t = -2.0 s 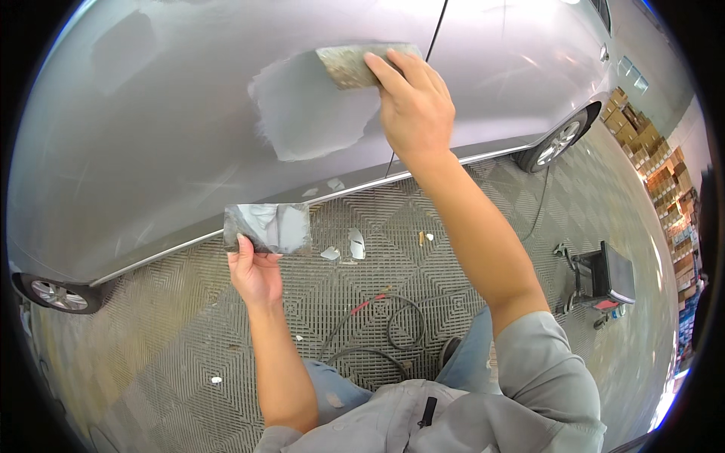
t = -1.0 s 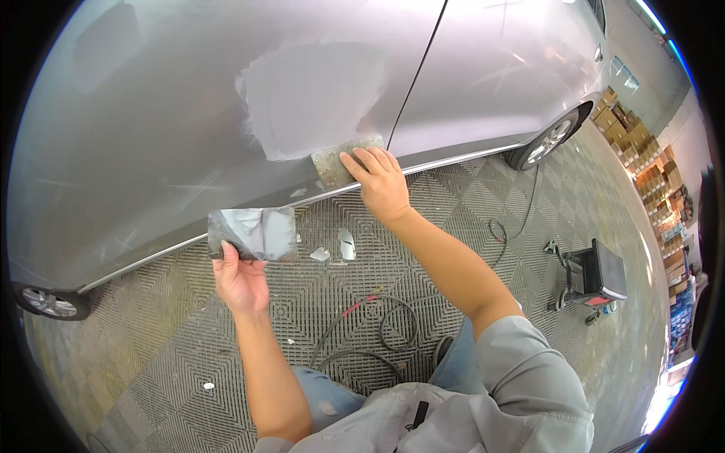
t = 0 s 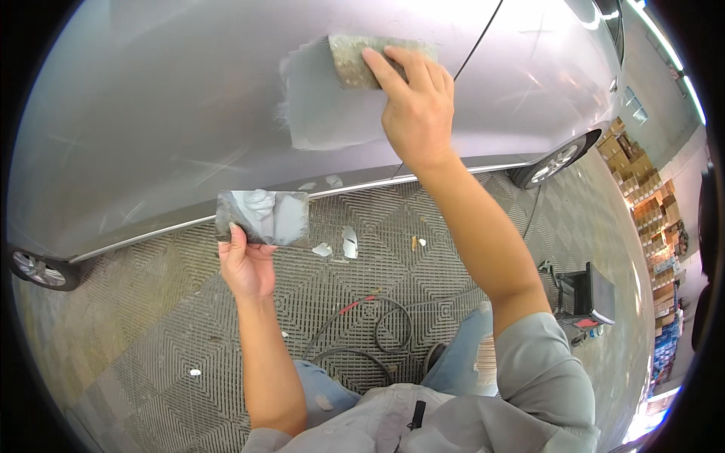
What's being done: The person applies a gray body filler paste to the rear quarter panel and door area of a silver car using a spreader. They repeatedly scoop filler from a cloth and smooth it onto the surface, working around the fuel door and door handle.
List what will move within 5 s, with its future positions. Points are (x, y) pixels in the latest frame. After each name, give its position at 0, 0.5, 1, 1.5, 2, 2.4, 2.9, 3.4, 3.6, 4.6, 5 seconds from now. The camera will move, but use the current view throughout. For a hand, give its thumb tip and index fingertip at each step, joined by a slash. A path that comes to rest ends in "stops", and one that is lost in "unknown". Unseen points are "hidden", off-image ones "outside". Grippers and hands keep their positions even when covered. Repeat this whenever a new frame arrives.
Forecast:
stained metal spreader: (379, 62) (360, 160) (330, 198) (315, 69) (312, 168) (330, 184) (367, 51) (332, 165) (355, 156) (418, 214) (426, 224)
metal palette plate with gray filler: (263, 217) (266, 218) (267, 218) (240, 218) (236, 222) (295, 222) (254, 217) (252, 221) (279, 219) (364, 226) (387, 246)
left hand: (229, 224)/(237, 209) (232, 224)/(241, 209) (238, 224)/(245, 209) (208, 229)/(218, 214) (207, 232)/(214, 217) (265, 222)/(268, 205) (222, 226)/(230, 213) (219, 228)/(228, 212) (247, 223)/(255, 209) (339, 221)/(338, 207) (370, 243)/(373, 232)
right hand: (397, 85)/(374, 56) (371, 174)/(351, 156) (366, 200)/(347, 190) (323, 97)/(298, 68) (317, 186)/(296, 162) (347, 196)/(332, 188) (380, 76)/(356, 49) (340, 182)/(318, 164) (368, 170)/(356, 154) (420, 234)/(420, 230) (436, 214)/(427, 208)

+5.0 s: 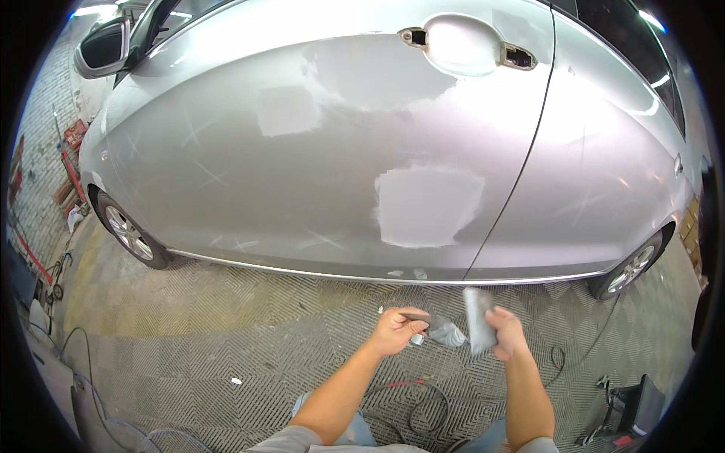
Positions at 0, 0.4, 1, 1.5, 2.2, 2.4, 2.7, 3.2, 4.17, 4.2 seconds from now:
stained metal spreader: (480, 320) (465, 287) (412, 303) (303, 102) (289, 92) (299, 138) (340, 149) (366, 255) (293, 139) (294, 143)
metal palette plate with gray filler: (436, 328) (394, 286) (383, 282) (386, 296) (398, 310) (394, 308) (349, 282) (307, 275) (325, 282) (326, 283)
left hand: (423, 323)/(428, 316) (370, 281)/(380, 274) (375, 287)/(374, 277) (369, 290)/(374, 284) (386, 302)/(393, 298) (381, 301)/(388, 296) (330, 283)/(335, 272) (283, 280)/(291, 267) (302, 284)/(309, 273) (301, 284)/(309, 273)
right hand: (490, 313)/(485, 306) (485, 293)/(479, 278) (433, 316)/(410, 306) (342, 117)/(319, 100) (310, 111)/(294, 91) (303, 152)/(287, 134) (346, 161)/(338, 149) (377, 253)/(361, 244) (307, 147)/(282, 138) (307, 151)/(282, 142)

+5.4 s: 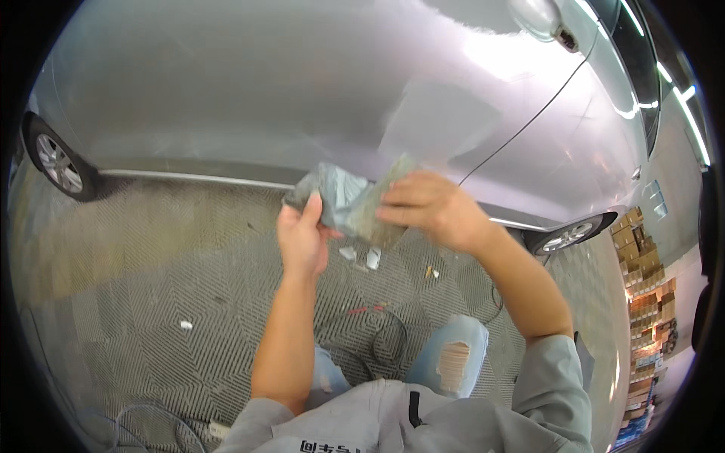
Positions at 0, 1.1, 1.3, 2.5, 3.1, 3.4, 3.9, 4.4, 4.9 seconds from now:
stained metal spreader: (383, 204) outside outside outside outside outside (480, 1) outside (481, 8)
metal palette plate with gray filler: (328, 196) (352, 212) stops
left hand: (314, 195)/(321, 184) (337, 207)/(340, 203) stops
right hand: (419, 221)/(386, 213) outside outside (478, 1)/outside (471, 7)/outside (477, 9)/outside (483, 20)/outside (478, 15)/outside (483, 26)/outside

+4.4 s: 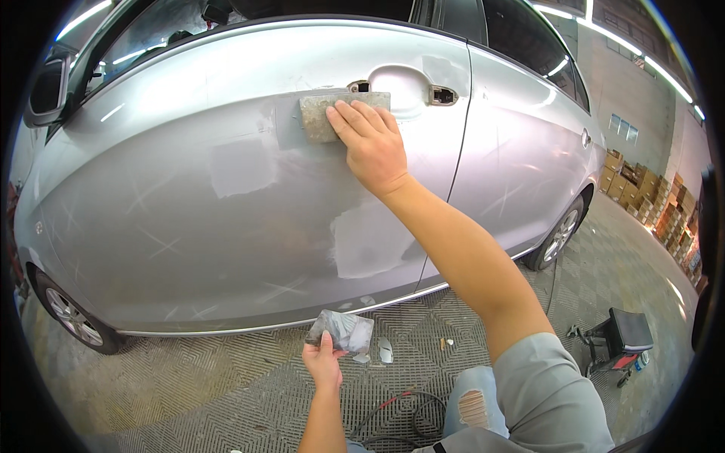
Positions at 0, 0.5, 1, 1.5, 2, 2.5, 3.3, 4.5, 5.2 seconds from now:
stained metal spreader: (344, 117) (355, 124) (361, 130) (369, 148) (376, 165) (392, 186) (380, 309) (341, 145) (380, 142)
left hand: (325, 333)/(328, 330) (325, 333)/(327, 329) (325, 333)/(327, 329) (323, 334)/(325, 329) (324, 334)/(326, 330) (323, 332)/(322, 325) (322, 327)/(325, 320) (313, 334)/(314, 330) (310, 335)/(313, 331)
right hand: (355, 132)/(335, 113) (365, 138)/(346, 119) (372, 143)/(354, 124) (380, 164)/(361, 145) (388, 178)/(368, 160) (409, 197)/(396, 179) (406, 309)/(384, 307) (351, 163)/(336, 141) (389, 162)/(375, 139)

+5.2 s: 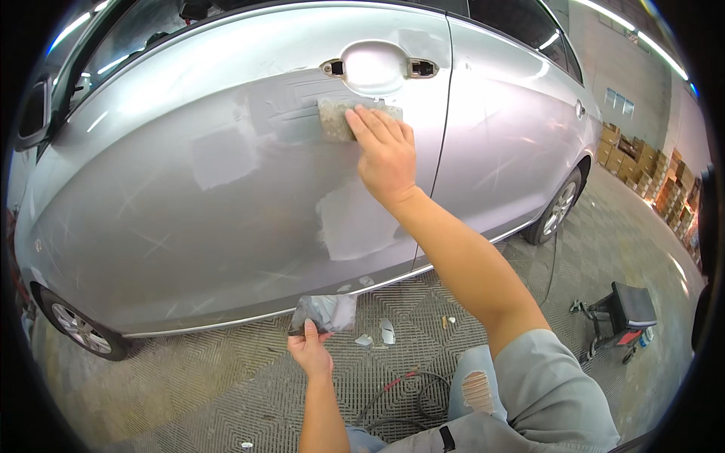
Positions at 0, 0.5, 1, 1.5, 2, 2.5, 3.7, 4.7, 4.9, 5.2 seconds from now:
stained metal spreader: (359, 120) (360, 112) (348, 147) (360, 175) (368, 283) (417, 306) (433, 225) (272, 125) (289, 154) (369, 192)
metal palette plate with gray filler: (323, 314) (326, 314) (329, 314) (323, 310) (346, 317) (327, 318) (317, 314) (320, 316) (319, 316) (316, 310)
left hand: (307, 321)/(309, 316) (310, 321)/(312, 316) (312, 321)/(314, 315) (305, 318)/(308, 310) (325, 320)/(325, 309) (307, 323)/(307, 314) (294, 321)/(300, 312) (298, 323)/(303, 316) (297, 322)/(301, 314) (295, 321)/(296, 312)
right hand: (371, 139)/(353, 117) (366, 135)/(353, 112) (361, 161)/(340, 143) (377, 191)/(363, 171) (383, 293)/(378, 292) (419, 291)/(405, 289) (446, 218)/(437, 207) (293, 131)/(267, 125) (311, 158)/(281, 151) (377, 194)/(363, 183)

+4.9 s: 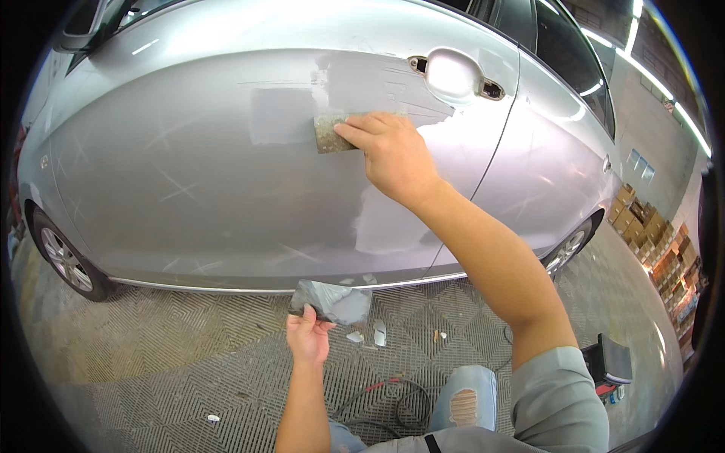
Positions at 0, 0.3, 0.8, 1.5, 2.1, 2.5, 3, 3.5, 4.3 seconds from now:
stained metal spreader: (353, 133) (421, 190) (390, 283) (376, 98) (438, 180) (414, 267) (423, 112) (401, 104) (446, 235)
metal palette plate with gray filler: (331, 302) (331, 296) (323, 296) (324, 301) (339, 298) (366, 304) (312, 294) (308, 295) (349, 299)
left hand: (306, 304)/(312, 296) (306, 302)/(309, 293) (299, 302)/(302, 290) (300, 302)/(305, 296) (314, 303)/(317, 290) (339, 303)/(341, 291) (287, 299)/(294, 292) (284, 301)/(292, 293) (324, 303)/(327, 291)
right hand: (374, 143)/(346, 127) (428, 194)/(417, 181) (415, 285)/(407, 281) (384, 113)/(366, 92) (446, 190)/(439, 176) (419, 284)/(406, 279) (436, 133)/(424, 105) (407, 124)/(394, 100) (455, 234)/(441, 227)

